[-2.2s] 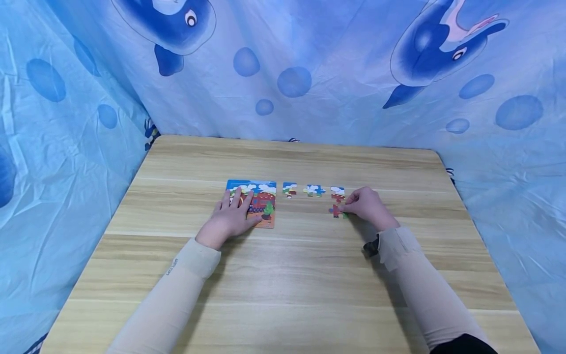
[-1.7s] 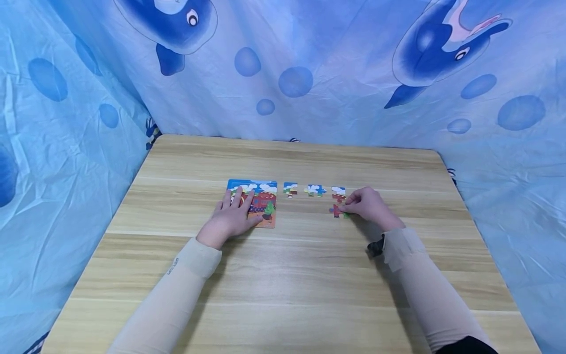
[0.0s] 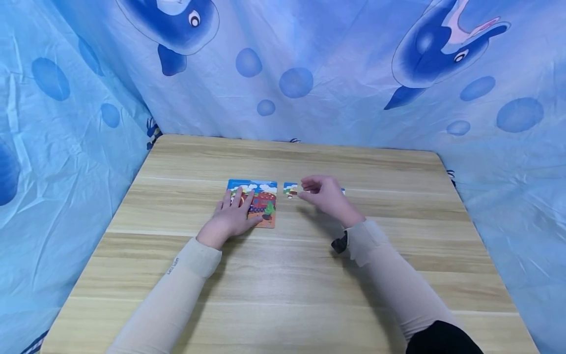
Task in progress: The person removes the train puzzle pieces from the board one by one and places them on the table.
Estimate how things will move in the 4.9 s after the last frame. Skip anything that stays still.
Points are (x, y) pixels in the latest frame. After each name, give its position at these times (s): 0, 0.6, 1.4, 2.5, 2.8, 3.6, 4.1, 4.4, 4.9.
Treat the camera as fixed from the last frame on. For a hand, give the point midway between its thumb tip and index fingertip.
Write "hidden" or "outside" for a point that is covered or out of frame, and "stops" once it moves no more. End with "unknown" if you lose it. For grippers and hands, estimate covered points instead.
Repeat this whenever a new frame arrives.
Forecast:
red train-body puzzle piece with blue wheels: (255, 204) (255, 204) (255, 204) (250, 203) (250, 202) (249, 202) (250, 200) (261, 198) (283, 198)
right hand: (295, 189) (274, 194) (251, 203) (248, 199) (248, 198) (247, 197) (248, 196) (259, 192) (282, 192)

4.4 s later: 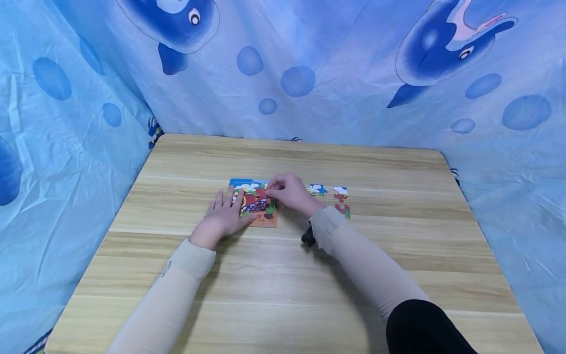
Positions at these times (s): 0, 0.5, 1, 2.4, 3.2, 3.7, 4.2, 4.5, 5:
red train-body puzzle piece with blue wheels: (263, 198) (285, 198) (302, 200) (317, 210) stops
right hand: (260, 192) (284, 192) (302, 195) (315, 206) (315, 206) (312, 204) (305, 198) (293, 194) (274, 193)

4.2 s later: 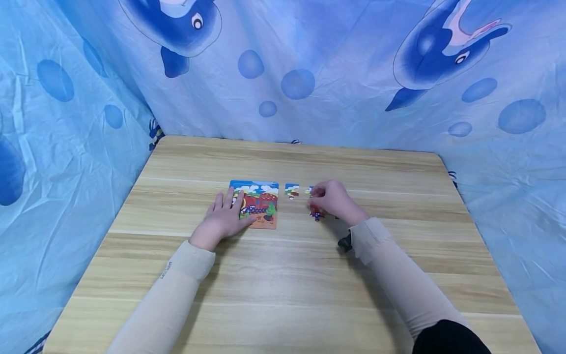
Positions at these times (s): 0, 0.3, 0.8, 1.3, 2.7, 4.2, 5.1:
train-face puzzle piece: (237, 201) (237, 201) (237, 201) (237, 201) (237, 203) (262, 196) (293, 206)
right hand: (304, 199) (293, 196) (274, 194) (263, 198) (236, 201) (260, 194) (291, 202)

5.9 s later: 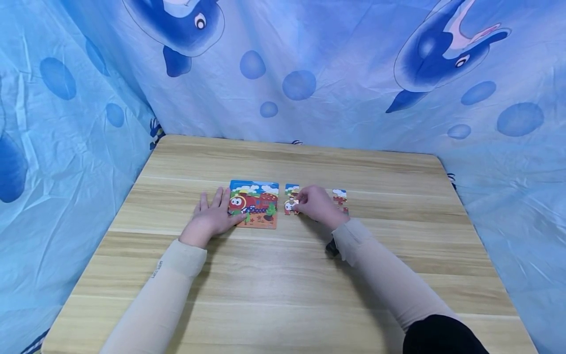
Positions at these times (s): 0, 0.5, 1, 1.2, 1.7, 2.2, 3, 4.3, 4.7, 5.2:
right hand: (289, 207) (289, 209) (288, 208) (288, 208) (287, 204) (280, 204) (258, 216) (257, 217) (257, 216) (260, 211)

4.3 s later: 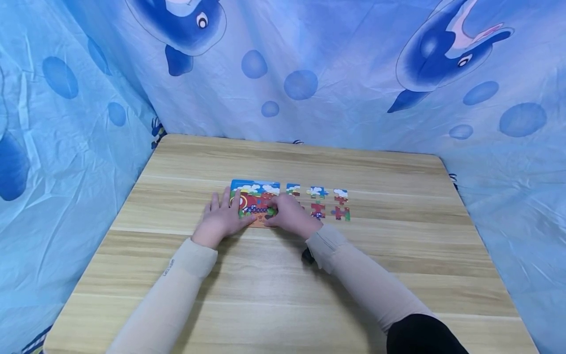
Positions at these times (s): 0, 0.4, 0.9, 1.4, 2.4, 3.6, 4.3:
orange corner puzzle piece with cactus: (270, 217) (270, 217) (270, 215) (270, 213) (290, 213) (340, 229) (346, 233)
right hand: (258, 216) (258, 216) (261, 211) (261, 211) (285, 206) (339, 224) (349, 232)

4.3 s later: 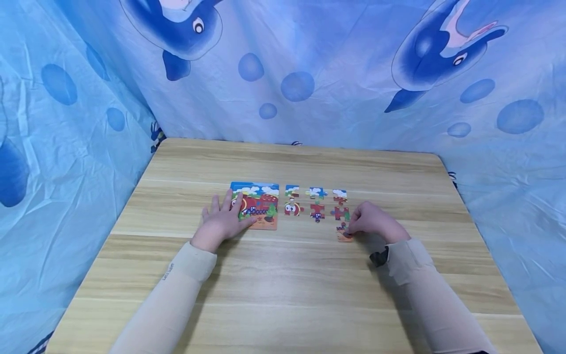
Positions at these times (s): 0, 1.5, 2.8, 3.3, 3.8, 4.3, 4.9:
left hand: (242, 205) (243, 206) (243, 206) (242, 205) (243, 206) (231, 206) (231, 204)
right hand: (348, 232) (325, 201) (270, 205) (257, 216) (249, 220) stops

